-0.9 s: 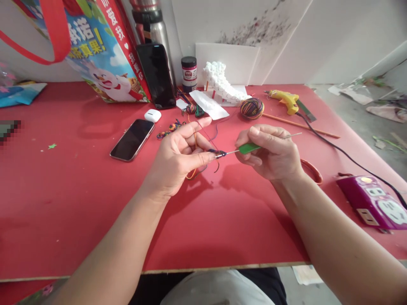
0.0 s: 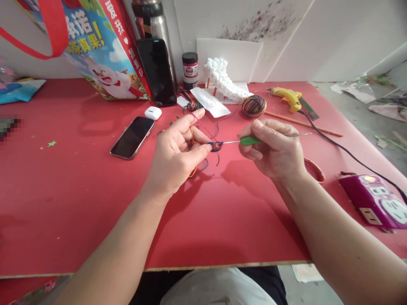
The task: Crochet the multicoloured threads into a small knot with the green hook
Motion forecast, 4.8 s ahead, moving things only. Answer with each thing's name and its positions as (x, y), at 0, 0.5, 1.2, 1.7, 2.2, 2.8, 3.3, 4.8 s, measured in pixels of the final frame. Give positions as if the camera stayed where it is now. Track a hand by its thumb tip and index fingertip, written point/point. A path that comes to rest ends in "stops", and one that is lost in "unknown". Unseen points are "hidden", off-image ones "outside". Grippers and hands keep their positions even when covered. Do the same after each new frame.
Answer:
green-handled crochet hook: (261, 139) (260, 140) (255, 150) (254, 146) (256, 142) (242, 153) (231, 158) (258, 141)
multicoloured thread crochet piece: (215, 146) (215, 146) (211, 143) (210, 140) (209, 140) (211, 138) (209, 139) (210, 150)
left hand: (216, 145)/(210, 114) (217, 145)/(209, 114) (211, 146)/(204, 114) (211, 143)/(204, 113) (212, 143)/(205, 111) (214, 138)/(203, 119) (214, 137)/(204, 106) (210, 150)/(219, 115)
right hand: (249, 117)/(245, 136) (247, 117)/(245, 137) (240, 134)/(229, 147) (244, 129)/(233, 144) (248, 122)/(237, 137) (225, 151)/(217, 144) (216, 158)/(211, 146) (242, 127)/(242, 139)

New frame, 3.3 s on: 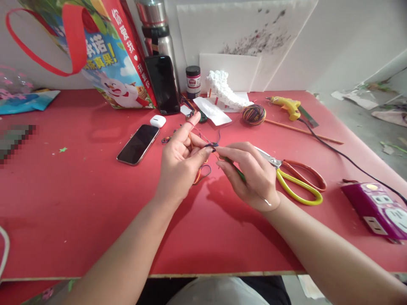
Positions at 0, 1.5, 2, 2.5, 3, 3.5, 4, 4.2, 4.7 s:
green-handled crochet hook: (232, 166) (258, 150) (260, 148) (255, 153) (248, 148) (257, 150) (251, 147) (263, 152) (266, 152)
multicoloured thread crochet piece: (211, 147) (212, 158) (214, 156) (215, 153) (221, 160) (221, 159) (223, 161) (225, 170) (224, 168)
left hand: (216, 145)/(207, 117) (212, 158)/(220, 125) (214, 156)/(220, 121) (221, 152)/(207, 104) (226, 162)/(221, 120) (228, 162)/(218, 112) (227, 164)/(225, 122) (230, 172)/(235, 129) (228, 170)/(231, 126)
right hand: (217, 165)/(213, 154) (242, 137)/(242, 148) (244, 136)/(245, 145) (242, 141)/(234, 146) (249, 124)/(234, 145) (250, 131)/(237, 148) (261, 115)/(235, 146) (255, 124)/(245, 153) (256, 132)/(249, 157)

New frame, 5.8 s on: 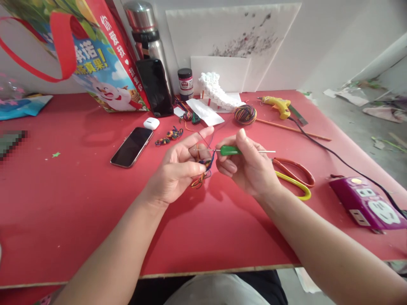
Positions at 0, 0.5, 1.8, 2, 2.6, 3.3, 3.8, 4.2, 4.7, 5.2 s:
green-handled crochet hook: (236, 151) (248, 157) (252, 152) (251, 152) (246, 156) (242, 159) (250, 152) stops
multicoloured thread crochet piece: (206, 164) (206, 171) (205, 161) (204, 161) (203, 157) (203, 153) (204, 160) stops
left hand: (209, 168)/(216, 130) (211, 173)/(226, 138) (209, 165)/(214, 129) (212, 165)/(214, 129) (212, 160)/(208, 131) (206, 151)/(200, 127) (207, 156)/(210, 129) stops
right hand: (237, 123)/(219, 151) (239, 137)/(230, 162) (240, 129)/(238, 156) (240, 131)/(235, 155) (235, 135)/(227, 161) (231, 142)/(225, 165) (238, 129)/(235, 155) (245, 125)/(236, 151) (245, 127)/(236, 152) (241, 131)/(232, 156)

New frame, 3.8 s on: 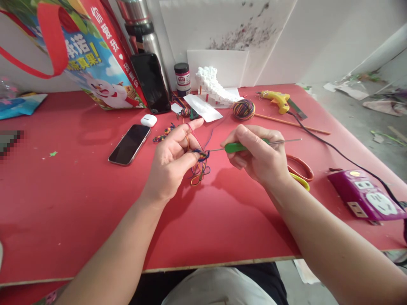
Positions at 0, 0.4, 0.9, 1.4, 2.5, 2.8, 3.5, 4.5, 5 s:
green-handled crochet hook: (247, 146) (250, 143) (250, 143) (249, 145) (236, 156) (236, 153) (223, 164) (245, 148) (242, 144)
multicoloured thread crochet piece: (202, 155) (202, 154) (202, 154) (202, 154) (205, 145) (204, 146) (205, 144) (202, 153) (207, 156)
left hand: (204, 151)/(207, 124) (202, 152)/(206, 123) (204, 151)/(207, 124) (204, 152)/(207, 123) (209, 144)/(199, 131) (205, 146)/(197, 128) (208, 142)/(197, 128) (203, 150)/(211, 124) (210, 153)/(212, 124)
right hand: (235, 122)/(232, 150) (241, 118)/(233, 145) (241, 120)/(233, 147) (238, 124)/(229, 150) (224, 147)/(211, 152) (229, 138)/(214, 152) (204, 170)/(199, 147) (228, 131)/(225, 152) (225, 127)/(226, 146)

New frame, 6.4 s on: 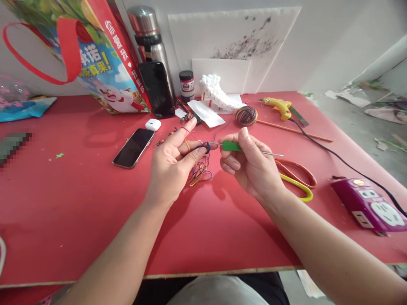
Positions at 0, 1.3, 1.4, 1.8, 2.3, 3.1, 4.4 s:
green-handled crochet hook: (240, 148) (237, 151) (237, 150) (238, 150) (234, 154) (232, 158) (254, 151)
multicoloured thread crochet piece: (207, 147) (208, 153) (208, 153) (208, 151) (208, 153) (210, 156) (205, 157)
left hand: (211, 146)/(199, 118) (215, 150)/(205, 133) (217, 152)/(206, 134) (216, 153)/(203, 128) (218, 149)/(203, 127) (221, 154)/(207, 131) (214, 156)/(207, 131)
right hand: (242, 119)/(225, 146) (234, 124)/(218, 147) (235, 126)/(219, 146) (237, 124)/(220, 140) (222, 142)/(216, 149) (219, 149)/(205, 149) (244, 132)/(231, 146)

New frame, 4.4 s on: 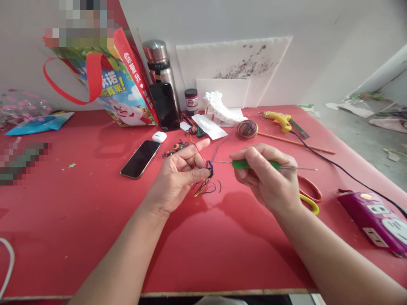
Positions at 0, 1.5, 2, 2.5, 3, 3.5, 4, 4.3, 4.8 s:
green-handled crochet hook: (256, 165) (236, 178) (230, 182) (230, 181) (229, 180) (237, 178) (242, 177) (230, 182) (237, 178)
multicoloured thread crochet piece: (209, 169) (213, 170) (211, 168) (209, 167) (208, 166) (208, 168) (202, 165) (209, 165) (208, 172)
left hand: (218, 169)/(212, 145) (223, 172)/(213, 140) (222, 167)/(211, 139) (220, 171)/(207, 136) (222, 165)/(205, 134) (214, 169)/(206, 141) (209, 165)/(203, 142) (217, 168)/(206, 136) (212, 175)/(209, 144)
right hand: (245, 148)/(234, 160) (223, 176)/(211, 168) (218, 178)/(208, 166) (218, 178)/(203, 170) (220, 176)/(204, 160) (223, 177)/(207, 171) (227, 173)/(213, 167) (220, 176)/(203, 165) (226, 179)/(213, 172)

